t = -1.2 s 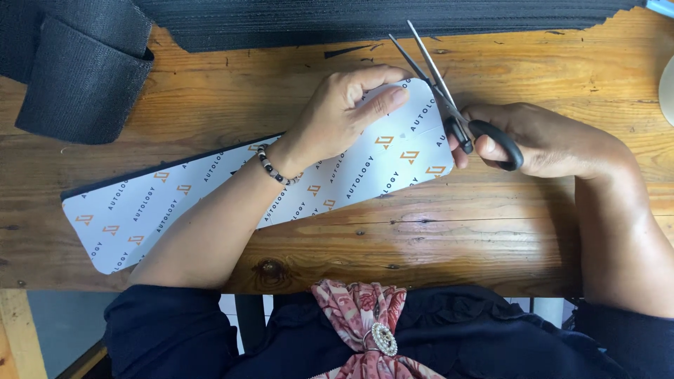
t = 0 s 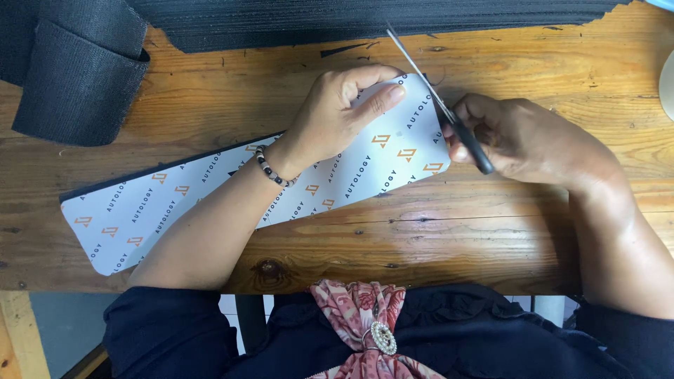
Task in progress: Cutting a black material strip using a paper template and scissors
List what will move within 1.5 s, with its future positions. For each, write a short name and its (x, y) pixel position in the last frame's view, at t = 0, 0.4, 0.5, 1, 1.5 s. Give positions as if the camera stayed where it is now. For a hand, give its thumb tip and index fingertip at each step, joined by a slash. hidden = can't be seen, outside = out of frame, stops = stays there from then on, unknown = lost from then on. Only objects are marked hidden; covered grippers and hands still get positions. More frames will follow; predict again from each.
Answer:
right hand: (446, 152)/(454, 136) (439, 158)/(461, 122) (436, 160)/(461, 125) (443, 159)/(455, 143) (428, 161)/(454, 136)

